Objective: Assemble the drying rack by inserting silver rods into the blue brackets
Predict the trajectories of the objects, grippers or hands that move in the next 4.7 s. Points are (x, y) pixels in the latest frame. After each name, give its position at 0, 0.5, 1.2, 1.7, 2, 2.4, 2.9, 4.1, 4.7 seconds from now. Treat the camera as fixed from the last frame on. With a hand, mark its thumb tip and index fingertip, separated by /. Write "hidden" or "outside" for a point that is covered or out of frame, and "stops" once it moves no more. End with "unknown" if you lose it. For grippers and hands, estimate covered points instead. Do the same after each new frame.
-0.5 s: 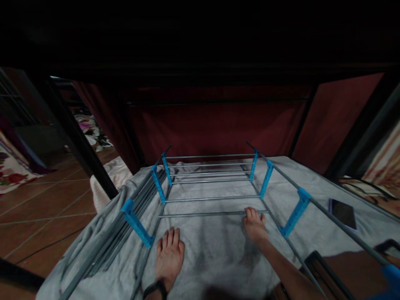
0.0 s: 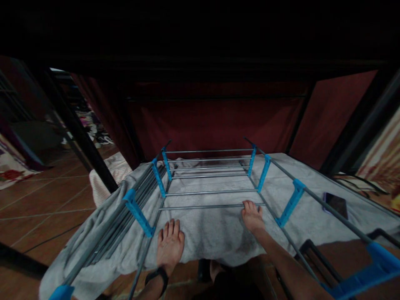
silver rod: (211, 207) (211, 207) (211, 207) (211, 207) (215, 208) (215, 207) (210, 194) (205, 198) (207, 199)
left hand: (178, 233)/(178, 221) (179, 233)/(179, 221) (179, 233)/(180, 220) (179, 233)/(181, 220) (196, 215)/(199, 208) (208, 210)/(212, 207) (204, 199)/(208, 198) (204, 201)/(211, 199) (207, 202)/(213, 200)

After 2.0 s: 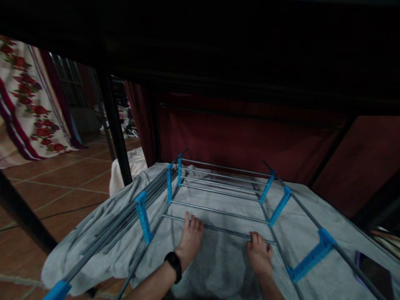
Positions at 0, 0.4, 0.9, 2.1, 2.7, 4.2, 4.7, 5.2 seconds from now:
silver rod: (219, 229) (218, 228) (216, 212) (210, 214) (211, 215) (214, 219) (219, 222) (221, 225)
left hand: (198, 232)/(202, 224) (211, 230)/(215, 227) (209, 216)/(213, 215) (208, 218)/(216, 218) (211, 219)/(217, 219) (212, 221)/(219, 221) (214, 223)/(220, 225) (216, 226)/(220, 227)

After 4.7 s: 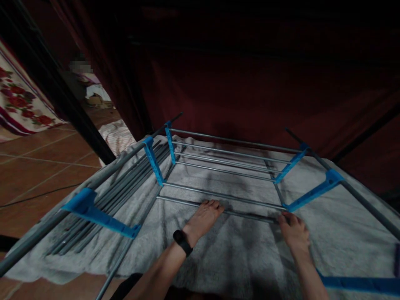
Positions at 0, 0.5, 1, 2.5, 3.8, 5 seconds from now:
silver rod: (222, 211) (226, 215) (228, 217) (206, 200) (211, 203) (218, 195)
left hand: (216, 213)/(224, 213) (218, 216)/(223, 216) (222, 219)/(226, 218) (213, 202)/(215, 202) (212, 203)/(215, 204) (202, 194)/(205, 194)
right hand: (280, 217)/(282, 215) (258, 218)/(255, 214) (243, 224)/(239, 217) (275, 211)/(282, 206) (284, 209)/(284, 210) (278, 204)/(279, 205)

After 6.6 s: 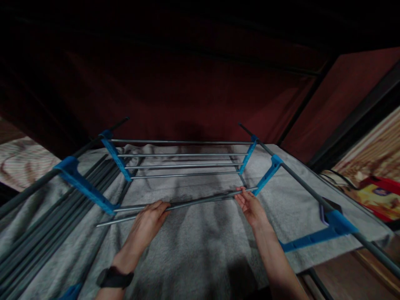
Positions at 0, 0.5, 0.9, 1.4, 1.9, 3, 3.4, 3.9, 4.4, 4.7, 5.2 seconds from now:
silver rod: (184, 205) (182, 202) (192, 200) (190, 196) (193, 197) (198, 193) (197, 193) (200, 194) (200, 195) (204, 195) (204, 195)
left hand: (168, 210)/(171, 209) (167, 206)/(172, 203) (166, 209)/(174, 201) (129, 209)/(133, 191) (70, 215)/(80, 208) (90, 199)/(96, 193) (91, 199)/(96, 195) (100, 198)/(97, 195) (103, 197)/(102, 194) (105, 198)/(103, 195) (114, 197)/(104, 205)
right hand: (241, 189)/(243, 189) (240, 190)/(241, 190) (228, 195)/(228, 193) stops

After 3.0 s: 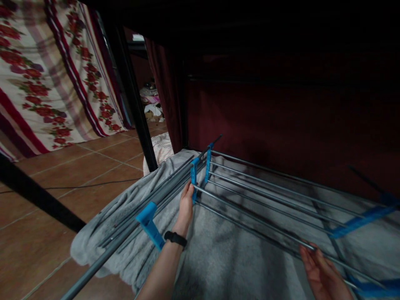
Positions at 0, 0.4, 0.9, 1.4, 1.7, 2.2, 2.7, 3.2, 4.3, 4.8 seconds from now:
silver rod: (266, 224) (266, 224) (269, 227) (268, 227) (268, 229) (267, 229) (269, 229) (269, 227) (275, 227) (275, 227)
silver rod: (266, 195) (266, 195) (266, 195) (266, 195) (266, 195) (266, 195) (266, 195) (266, 195) (266, 195) (254, 193)
left hand: (192, 185)/(194, 182) (193, 185)/(194, 184) (198, 188)/(195, 184) (199, 187)/(197, 184) (199, 188)/(197, 185) (202, 190)/(195, 193) (204, 191)/(197, 190) (203, 192)/(196, 191) (275, 208)/(282, 205) (314, 224)/(319, 227)
right hand: (316, 252)/(316, 251) (317, 252)/(316, 251) (318, 253)/(317, 253) (316, 252)/(316, 253) (315, 252)/(315, 253) (315, 251)/(315, 253) (314, 252)/(314, 253) (313, 250)/(312, 250) (284, 258)/(276, 253) unknown

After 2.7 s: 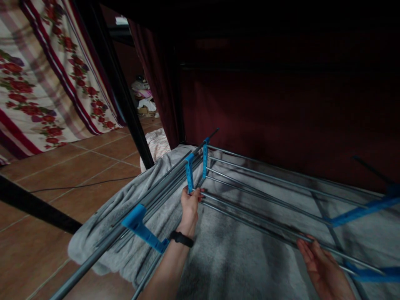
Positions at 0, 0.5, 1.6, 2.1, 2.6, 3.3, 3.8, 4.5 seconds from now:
silver rod: (267, 222) (266, 220) (259, 218) stops
silver rod: (262, 195) (262, 195) (262, 195) (250, 186) (256, 182) (256, 187) (256, 186) (260, 184)
left hand: (201, 187)/(194, 186) (200, 188)/(193, 187) (274, 202)/(281, 198) (312, 215)/(317, 217) (324, 207)/(335, 206) (311, 206)/(327, 202) stops
right hand: (313, 242)/(312, 243) (311, 240)/(310, 240) (283, 248)/(275, 245) unknown

